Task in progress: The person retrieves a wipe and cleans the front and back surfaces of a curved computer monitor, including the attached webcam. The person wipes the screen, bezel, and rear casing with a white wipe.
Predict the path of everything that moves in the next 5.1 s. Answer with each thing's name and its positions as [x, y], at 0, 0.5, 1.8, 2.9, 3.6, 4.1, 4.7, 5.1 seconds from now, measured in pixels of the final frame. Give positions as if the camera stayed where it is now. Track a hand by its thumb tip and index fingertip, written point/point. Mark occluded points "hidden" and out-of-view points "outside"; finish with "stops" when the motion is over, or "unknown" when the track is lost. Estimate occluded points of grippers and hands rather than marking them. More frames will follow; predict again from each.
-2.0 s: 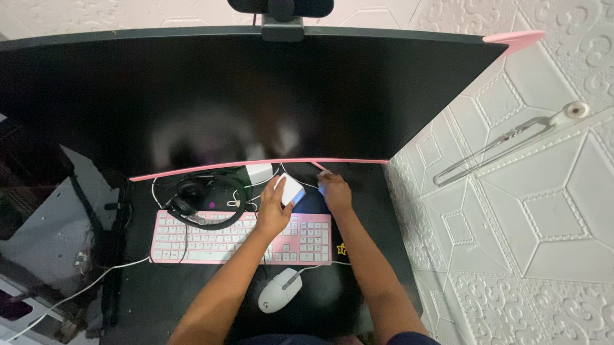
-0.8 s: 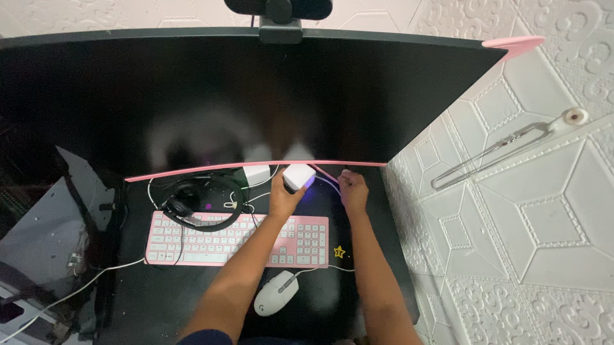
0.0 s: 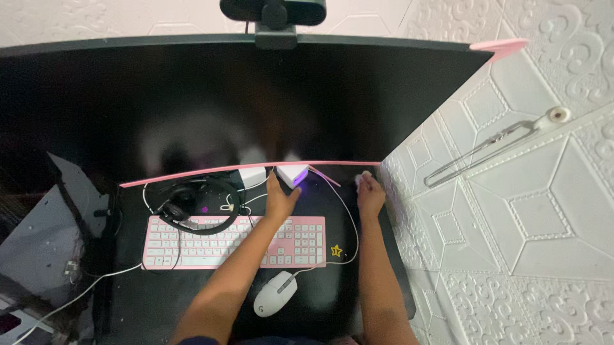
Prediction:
white cube speaker with LED light: [293, 173] [280, 183] stops
crumpled dirty wipe: [362, 179] [368, 204] [162, 299] outside outside outside outside outside
left hand: [300, 189]/[270, 170] [274, 242]/[255, 214] [141, 314]/[144, 277] outside outside outside outside outside
right hand: [364, 180]/[365, 175] [368, 212]/[364, 201] [219, 263]/[216, 243] outside outside outside outside outside

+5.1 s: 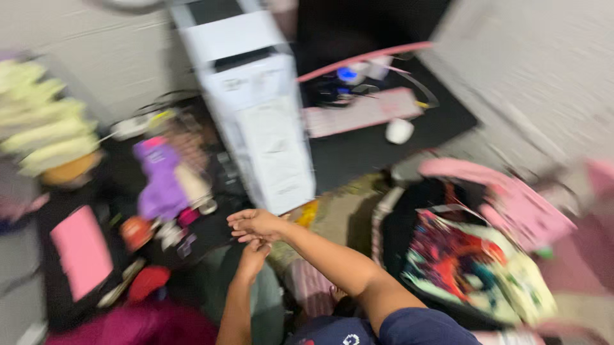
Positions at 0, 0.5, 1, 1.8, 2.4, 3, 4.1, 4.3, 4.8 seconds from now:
pale green wet wipes pack: [523, 283] [523, 283] [523, 283] [525, 270] [541, 227] [536, 224] [551, 213] stops
left hand: [269, 246]/[270, 239] [359, 226]/[361, 212] [448, 244]/[449, 228] [481, 262]/[475, 248] [525, 221]/[515, 214] [505, 209]/[499, 204] [514, 199]/[504, 193] [509, 199]/[498, 194] [505, 200]/[495, 195]
right hand: [236, 226]/[231, 220] [376, 194]/[374, 186] [500, 247]/[507, 242] [524, 285]/[537, 269] [541, 238]/[558, 225] [556, 230]/[551, 221] [537, 230]/[534, 222] [540, 224]/[540, 217] [538, 225]/[536, 217]

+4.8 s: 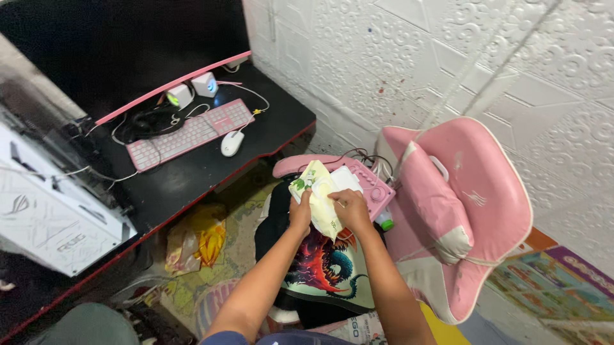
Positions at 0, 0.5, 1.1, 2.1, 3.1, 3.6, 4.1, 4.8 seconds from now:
pale green wet wipes pack: [319, 197] [312, 205] [311, 206] [322, 213] [382, 249] [401, 259] [401, 259] hidden
clean white wipe: hidden hidden [333, 185] [358, 191] [373, 200] [327, 196] [260, 195] [176, 171]
left hand: [308, 190]/[307, 186] [302, 195]/[301, 192] [299, 197]/[300, 194] [305, 205]/[312, 206] [376, 246]/[364, 247] [308, 190]/[329, 199] [226, 189]/[238, 188] [159, 144]/[161, 143]
right hand: [335, 205]/[332, 198] [322, 194]/[324, 180] [325, 203]/[332, 178] [390, 179]/[408, 167] [400, 202]/[409, 186] [352, 183]/[352, 167] [292, 175]/[289, 165] [174, 177]/[176, 170]

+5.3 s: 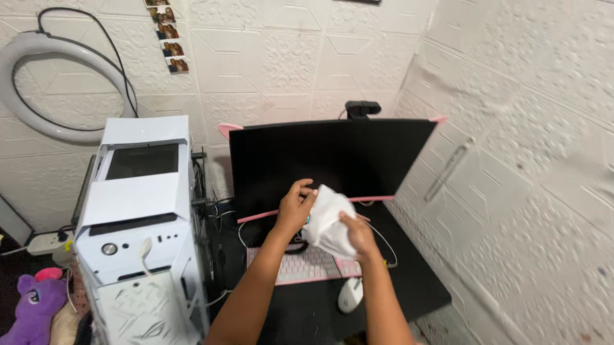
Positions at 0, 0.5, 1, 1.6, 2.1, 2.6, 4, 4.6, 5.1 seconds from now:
clean white wipe: [329, 220] [344, 174] [356, 114] [335, 118] [267, 118] [237, 130] [244, 134] [259, 135] [231, 135]
left hand: [315, 194]/[310, 184] [278, 177]/[272, 166] [253, 156]/[231, 142] [252, 162]/[232, 142] [251, 161]/[237, 139] [249, 163]/[232, 146] stops
right hand: [341, 217]/[333, 218] [356, 172]/[353, 165] [353, 123]/[349, 112] [317, 129]/[322, 114] [255, 130]/[253, 120] [244, 126]/[233, 116] [234, 129]/[234, 125] [254, 129]/[248, 124] [230, 134]/[222, 126]

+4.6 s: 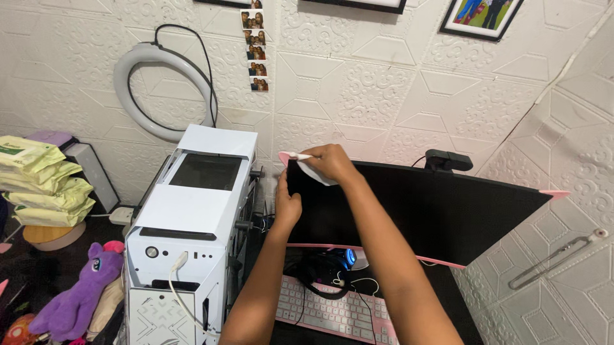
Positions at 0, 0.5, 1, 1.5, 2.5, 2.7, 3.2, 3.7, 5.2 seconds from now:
clean white wipe: [311, 168] [281, 164] [290, 162] [290, 159] [370, 167] [404, 184] [514, 195] [490, 195] [568, 212]
left hand: [295, 195]/[285, 167] [294, 194]/[283, 169] [292, 193]/[283, 171] [294, 194]/[284, 169] [290, 182]/[276, 168] [287, 185]/[270, 170] [351, 193]/[340, 166] [378, 184]/[369, 161] [375, 185]/[369, 160]
right hand: [306, 161]/[302, 154] [280, 162]/[274, 152] [283, 155]/[279, 149] [287, 149]/[285, 148] [357, 176]/[355, 157] [401, 183]/[395, 170] [525, 195]/[525, 177] [463, 189]/[467, 178] [593, 215]/[604, 203]

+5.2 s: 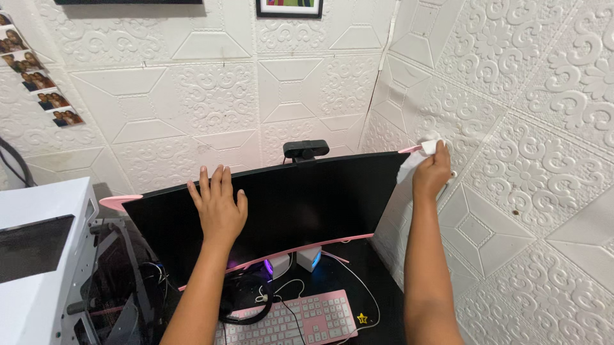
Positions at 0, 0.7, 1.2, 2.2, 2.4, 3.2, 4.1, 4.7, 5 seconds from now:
clean white wipe: [418, 157] [394, 161] [406, 164] [407, 164] [408, 168] [407, 151] [408, 152] [371, 160] [355, 152]
left hand: [241, 192]/[225, 169] [240, 193]/[226, 169] [240, 192]/[226, 168] [239, 192]/[227, 168] [239, 191]/[226, 167] [237, 192]/[225, 167] [239, 191]/[226, 167] [244, 186]/[227, 164] [283, 165]/[267, 142]
right hand: [435, 154]/[439, 142] [406, 146]/[415, 141] [434, 156]/[428, 151] [440, 153]/[431, 140] [434, 153]/[427, 139] [407, 151]/[424, 138] [394, 148]/[401, 136] [385, 146]/[387, 134] [375, 136]/[367, 125]

